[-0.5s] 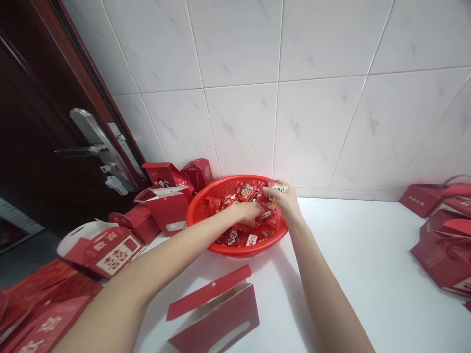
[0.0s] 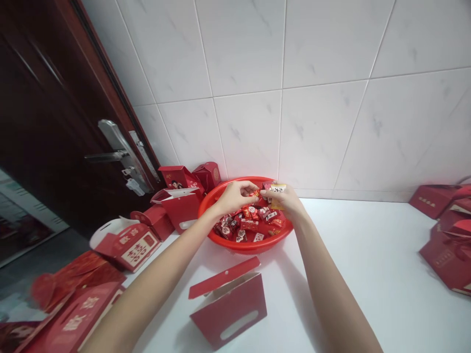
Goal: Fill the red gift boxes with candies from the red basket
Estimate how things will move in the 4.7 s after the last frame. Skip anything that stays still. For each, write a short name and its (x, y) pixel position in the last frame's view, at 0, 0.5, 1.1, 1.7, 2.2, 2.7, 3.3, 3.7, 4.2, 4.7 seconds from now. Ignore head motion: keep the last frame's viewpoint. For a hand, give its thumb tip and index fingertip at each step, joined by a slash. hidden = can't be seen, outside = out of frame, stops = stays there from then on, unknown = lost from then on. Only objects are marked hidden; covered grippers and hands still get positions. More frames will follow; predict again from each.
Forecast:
red gift box with oval window: (230, 304) (230, 304) (252, 315) (257, 316) (256, 319) (255, 327) (255, 328) (258, 329) (255, 327) (257, 345)
bunch of candies with yellow-white packet: (274, 191) (285, 210) (263, 264) (251, 264) (253, 253) (252, 276) hidden hidden hidden hidden
left hand: (261, 199)/(258, 193) outside/(207, 335) (250, 320)/(261, 262) (252, 322)/(260, 271) (250, 320)/(261, 267) (250, 321)/(267, 259) (250, 306)/(262, 258) (249, 295)/(248, 229) (242, 280)/(250, 263) (234, 288)/(228, 275)
right hand: (259, 193)/(268, 190) (258, 236)/(271, 213) (252, 291)/(261, 280) (239, 302)/(252, 275) (226, 266)/(251, 270) (257, 278)/(256, 274) (271, 278)/(269, 264) (274, 294)/(268, 275) (283, 289)/(273, 286) (280, 292)/(275, 275)

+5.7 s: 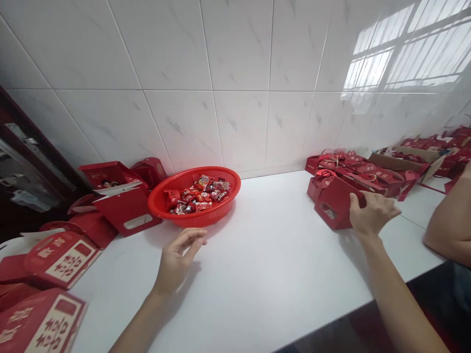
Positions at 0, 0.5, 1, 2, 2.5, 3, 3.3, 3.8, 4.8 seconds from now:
red handled gift box with double-happiness label: (37, 326) (37, 326) outside (216, 249) (215, 263) (217, 265) (218, 262) (218, 258) (220, 255)
left hand: (204, 237)/(204, 237) (162, 252)/(169, 252) outside (190, 227)/(202, 226) (206, 234)/(211, 230) (200, 233)/(210, 237) (207, 237)/(213, 237) (184, 258)/(200, 241) (191, 258)/(198, 224)

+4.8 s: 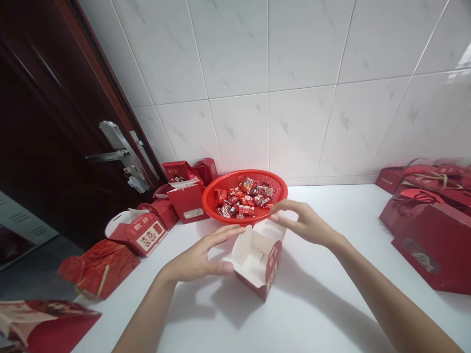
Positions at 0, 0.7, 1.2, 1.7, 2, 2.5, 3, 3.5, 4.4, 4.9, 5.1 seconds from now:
bunch of candies with pink-white packet: hidden hidden (255, 177) (265, 161) (273, 163) (273, 166) (272, 166) (272, 167) (271, 167) stops
left hand: (235, 269)/(243, 230) (244, 192)/(248, 191) (247, 195)/(248, 192) (263, 200)/(266, 190) (264, 202)/(266, 193) (258, 184)/(260, 190) (267, 199)/(266, 192) (260, 194)/(261, 195) (258, 176)/(257, 174) (248, 204)/(255, 203) (250, 193)/(253, 193)
right hand: (271, 216)/(269, 218) (258, 185)/(256, 183) (255, 179)/(260, 179) (265, 166)/(266, 163) (269, 167)/(270, 163) (266, 162)/(268, 165) (264, 165)/(267, 166) stops

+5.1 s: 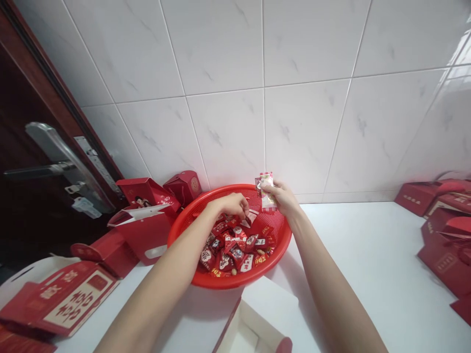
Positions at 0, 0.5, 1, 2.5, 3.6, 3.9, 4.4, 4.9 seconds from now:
left hand: (243, 219)/(246, 219) (239, 210)/(241, 214) (234, 241)/(242, 231) (242, 229)/(237, 218) (245, 240)/(241, 230) (249, 236)/(245, 229) (220, 245)/(229, 240) (239, 217)/(235, 215)

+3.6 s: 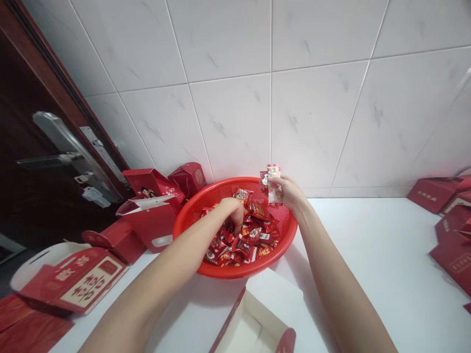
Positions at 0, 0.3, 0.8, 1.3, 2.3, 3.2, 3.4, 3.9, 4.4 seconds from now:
red handled gift box with double-happiness label: (258, 320) (258, 320) (258, 320) (258, 320) (258, 320) (258, 320) (258, 320) (258, 320) (255, 338)
bunch of candies with pink-white packet: (272, 182) (272, 183) (273, 184) (272, 183) (261, 208) (258, 212) (257, 212) (287, 263) outside
left hand: (248, 232)/(245, 222) (252, 229)/(249, 222) (224, 237)/(233, 232) (243, 210)/(239, 208) (214, 256)/(230, 250) (238, 211)/(235, 221) (239, 209)/(233, 221) (247, 352)/outside outside
right hand: (267, 180)/(267, 180) (266, 180)/(267, 180) (267, 180)/(268, 180) (266, 180)/(267, 180) (251, 201)/(251, 199) (247, 209)/(246, 203) (246, 210)/(245, 202) (275, 297)/(270, 275) outside

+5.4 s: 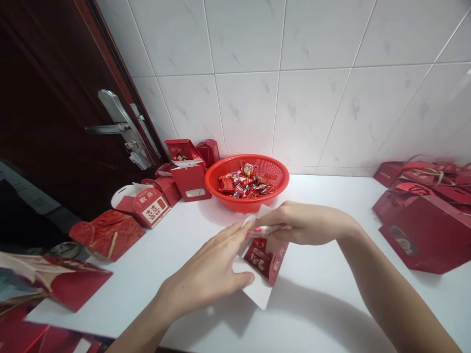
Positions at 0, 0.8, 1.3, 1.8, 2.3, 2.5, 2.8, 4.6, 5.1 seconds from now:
red handled gift box with double-happiness label: (261, 263) (261, 262) (260, 254) (259, 255) (260, 251) (261, 249) (263, 249) (269, 244) (269, 243)
bunch of candies with pink-white packet: (258, 235) (252, 230) (264, 244) (259, 253) (261, 254) (261, 250) (257, 246) hidden (277, 241)
left hand: (246, 274)/(257, 223) (251, 272)/(261, 256) (249, 275)/(253, 224) (252, 275)/(260, 233) (254, 275)/(256, 226) (255, 271)/(254, 227) (261, 271)/(251, 223) unknown
right hand: (274, 236)/(260, 247) (260, 238)/(245, 223) (268, 238)/(260, 235) (267, 240)/(263, 244) (276, 251)/(273, 260) (280, 255)/(278, 260) (274, 255)/(275, 259) (287, 256)/(281, 236) (288, 254)/(282, 233)

